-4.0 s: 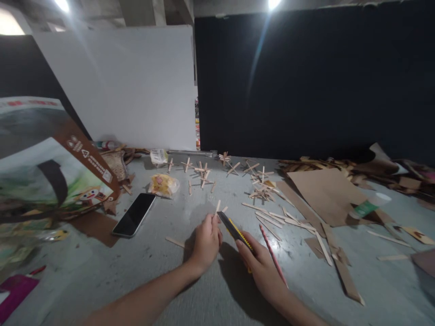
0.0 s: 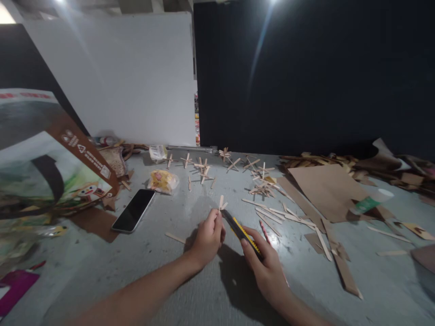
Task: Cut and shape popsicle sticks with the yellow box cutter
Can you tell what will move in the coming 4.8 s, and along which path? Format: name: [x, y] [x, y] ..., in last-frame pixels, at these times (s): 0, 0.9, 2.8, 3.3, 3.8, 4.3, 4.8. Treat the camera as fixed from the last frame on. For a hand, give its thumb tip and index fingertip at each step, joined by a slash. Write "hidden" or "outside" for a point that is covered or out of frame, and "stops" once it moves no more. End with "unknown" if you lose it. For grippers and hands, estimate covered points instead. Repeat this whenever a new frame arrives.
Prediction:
yellow and black box cutter: [243, 235] [243, 234] hidden hidden hidden [233, 226] [234, 226]
left hand: [224, 212]/[222, 227] [224, 213]/[223, 226] [223, 217]/[224, 228] [223, 218]/[224, 228] [222, 221]/[225, 228] [218, 218]/[220, 223] [219, 215]/[221, 222]

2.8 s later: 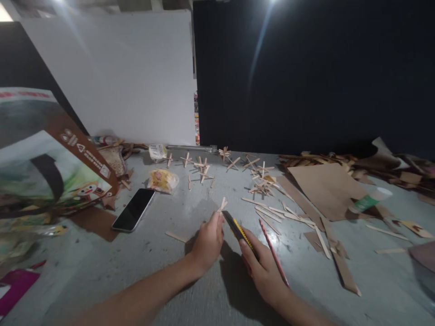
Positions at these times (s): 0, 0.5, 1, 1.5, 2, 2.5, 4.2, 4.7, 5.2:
yellow and black box cutter: hidden hidden hidden [233, 225] [234, 225] [237, 229] [237, 237] [240, 242] [230, 251]
wooden popsicle stick: [221, 209] [220, 210] [222, 209] [218, 206] [219, 206] [220, 207] [232, 215] [236, 219] [216, 206]
left hand: [223, 216]/[224, 227] [223, 217]/[224, 227] [222, 220]/[225, 227] [218, 217]/[220, 222] [219, 214]/[221, 221] [220, 214]/[223, 221] [231, 229]/[231, 235] [239, 232]/[236, 239] [228, 209]/[224, 225]

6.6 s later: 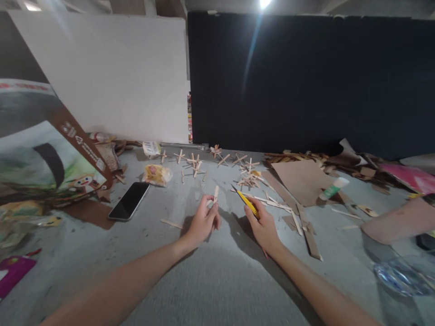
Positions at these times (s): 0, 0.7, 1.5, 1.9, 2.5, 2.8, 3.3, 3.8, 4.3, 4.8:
yellow and black box cutter: [246, 201] [260, 187] [245, 206] [247, 205] [240, 203] stops
wooden popsicle stick: [215, 197] [235, 220] [224, 226] [225, 227] [226, 229] stops
left hand: [220, 201]/[217, 203] [232, 218]/[236, 222] [219, 243]/[228, 233] [217, 245]/[231, 235] stops
right hand: [245, 206]/[244, 200] [259, 199]/[254, 193] [236, 204]/[237, 198] [234, 203]/[232, 203] [230, 202]/[238, 203] [232, 202]/[238, 204] [232, 202]/[238, 204] [232, 202]/[239, 204] [232, 204]/[239, 204] [228, 205]/[233, 208]

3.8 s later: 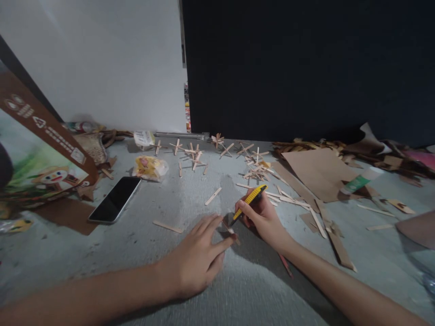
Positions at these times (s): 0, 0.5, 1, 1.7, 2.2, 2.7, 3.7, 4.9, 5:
yellow and black box cutter: [249, 200] [249, 202] [247, 202] [246, 207] [247, 207] [249, 209] stops
left hand: [219, 252]/[237, 239] [218, 253]/[235, 240] [219, 251]/[238, 240] [217, 254]/[230, 253] [210, 239]/[224, 234] [216, 243]/[235, 239] [217, 246]/[236, 240] [219, 249]/[242, 238] [218, 249]/[241, 237]
right hand: [238, 199]/[246, 201] [238, 202]/[246, 202] [234, 204]/[240, 206] [228, 212]/[235, 211] [232, 216]/[241, 211] [231, 218]/[241, 213] [230, 217]/[240, 214] [231, 219]/[239, 218] [230, 219]/[239, 218]

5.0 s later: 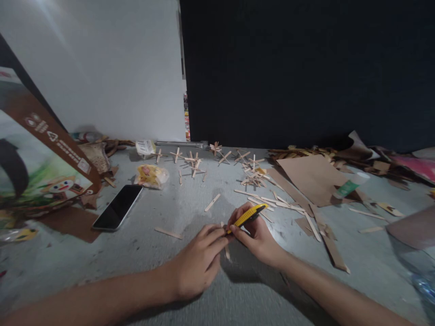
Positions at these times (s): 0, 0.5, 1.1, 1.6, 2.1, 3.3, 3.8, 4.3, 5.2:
right hand: [230, 224]/[238, 223] [230, 224]/[237, 222] [230, 224]/[237, 224] [230, 224]/[239, 223] [232, 224]/[235, 221] [251, 214]/[248, 210] [245, 215]/[246, 217] stops

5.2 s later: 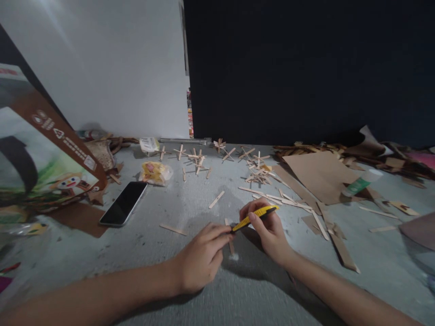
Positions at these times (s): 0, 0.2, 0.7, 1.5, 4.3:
left hand: [220, 247]/[242, 240] [220, 247]/[241, 241] [221, 247]/[240, 242] [212, 242]/[232, 240] [412, 302]/[417, 271]
right hand: [249, 211]/[249, 216] [249, 211]/[249, 216] [250, 211]/[248, 216] [249, 210]/[248, 215] [232, 219]/[236, 224]

